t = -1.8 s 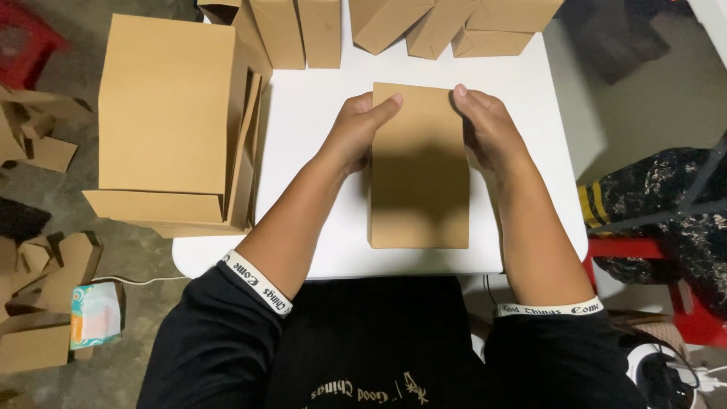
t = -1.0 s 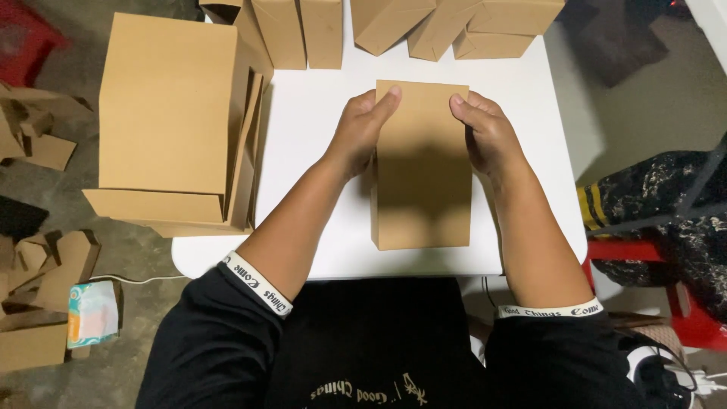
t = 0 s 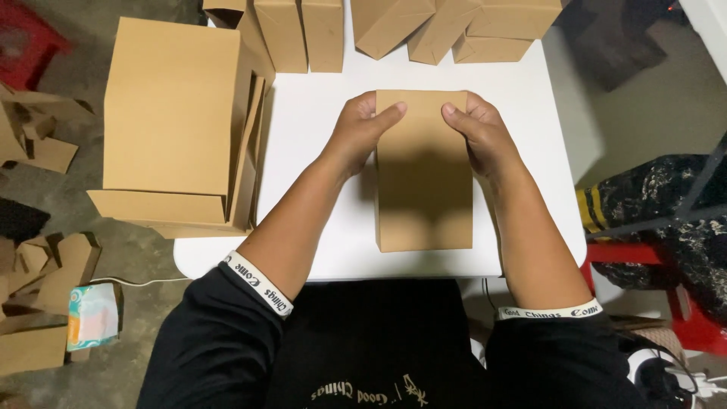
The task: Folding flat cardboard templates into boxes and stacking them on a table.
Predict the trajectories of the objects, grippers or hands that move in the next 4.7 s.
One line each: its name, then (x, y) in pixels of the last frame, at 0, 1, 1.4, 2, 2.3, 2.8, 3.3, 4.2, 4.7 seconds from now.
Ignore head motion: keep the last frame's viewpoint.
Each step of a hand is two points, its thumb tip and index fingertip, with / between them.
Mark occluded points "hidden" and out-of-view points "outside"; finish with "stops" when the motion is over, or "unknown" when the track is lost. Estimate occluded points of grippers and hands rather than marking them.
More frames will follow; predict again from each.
brown cardboard box: (424, 170) (453, 158) (444, 158) (478, 99) (482, 92) (458, 84) (411, 54) (421, 63) (418, 85)
left hand: (409, 97)/(408, 104) (432, 161)/(452, 117) (430, 148)/(448, 105) (367, 72)/(417, 75) (372, 82)/(411, 80) (354, 71)/(401, 65) (296, 72)/(354, 52) (316, 61)/(326, 49) (313, 79)/(333, 49)
right hand: (447, 105)/(443, 100) (523, 64)/(516, 93) (508, 76)/(494, 76) (578, 71)/(578, 59) (600, 69)/(596, 57) (571, 69)/(566, 48) (536, 14)/outside (524, 18)/outside (486, 107)/(471, 95)

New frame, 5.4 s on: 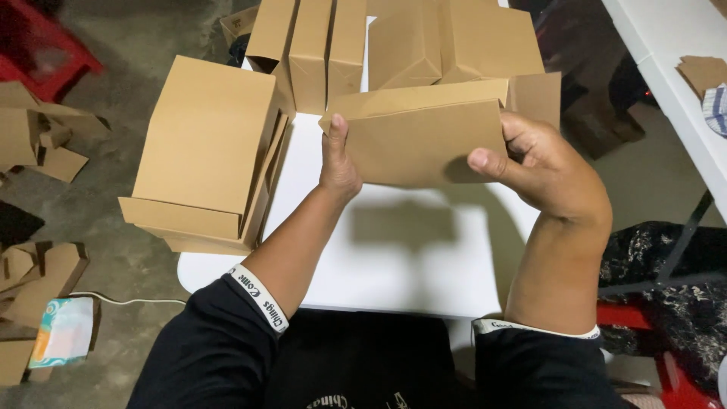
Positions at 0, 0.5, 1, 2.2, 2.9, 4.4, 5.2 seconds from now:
brown cardboard box: (426, 134) (430, 127) (475, 69) (417, 190) (420, 201) (427, 214) (418, 229)
left hand: (336, 119)/(354, 100) (331, 112)/(369, 97) (360, 121)/(400, 92) (393, 144)/(399, 145) (411, 156)/(411, 150) (398, 166)/(410, 149) (422, 154)/(422, 170)
right hand: (477, 157)/(453, 135) (512, 138)/(503, 98) (513, 70)/outside (452, 149)/(454, 124) (435, 158)/(434, 136) (438, 160)/(441, 146) (441, 153)/(435, 169)

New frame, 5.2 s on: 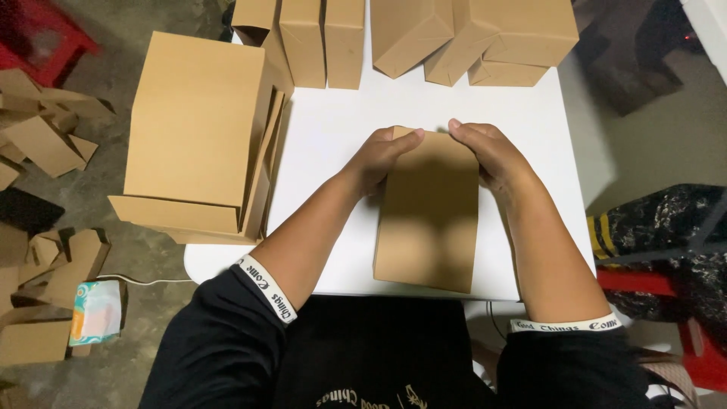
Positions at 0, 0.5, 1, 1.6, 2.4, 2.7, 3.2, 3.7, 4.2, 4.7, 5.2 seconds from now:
brown cardboard box: (428, 209) (426, 211) (418, 247) (423, 249) (431, 212) (433, 200) (436, 184) (436, 183) (427, 213) (422, 229) (421, 244)
left hand: (430, 129)/(431, 146) (435, 131)/(434, 146) (445, 144)/(444, 178) (451, 151)/(443, 188) (417, 116)/(430, 140) (405, 115)/(418, 135) (413, 117)/(423, 128) (415, 114)/(425, 127) (428, 144)/(431, 161) (449, 154)/(428, 177) (447, 172)/(431, 192)
right hand: (452, 125)/(445, 143) (446, 133)/(446, 153) (445, 171)/(431, 179) (449, 163)/(447, 185) (465, 132)/(458, 144) (465, 129)/(468, 146) (475, 121)/(465, 135) (470, 126)/(456, 131) (477, 142)/(476, 153) (450, 169)/(461, 184) (443, 159)/(452, 184)

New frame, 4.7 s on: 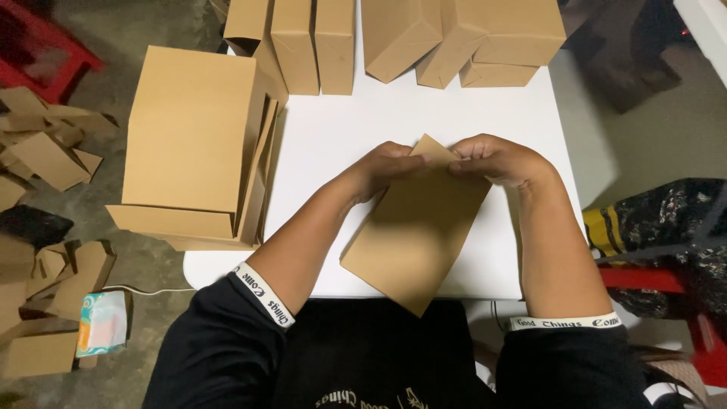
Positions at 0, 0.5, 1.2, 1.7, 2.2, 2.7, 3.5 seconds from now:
brown cardboard box: (416, 227) (416, 242) (417, 247) (420, 250) (433, 202) (435, 187) (406, 180)
left hand: (439, 153)/(420, 176) (438, 171)/(424, 191) (439, 166)/(429, 194) (443, 175)/(436, 198) (422, 133)/(427, 152) (413, 120)/(421, 138) (389, 113)/(393, 114)
right hand: (441, 168)/(453, 182) (434, 159)/(444, 183) (425, 156)/(431, 178) (431, 160)/(431, 179) (459, 139)/(464, 150) (464, 117)/(468, 129) (491, 94)/(463, 121)

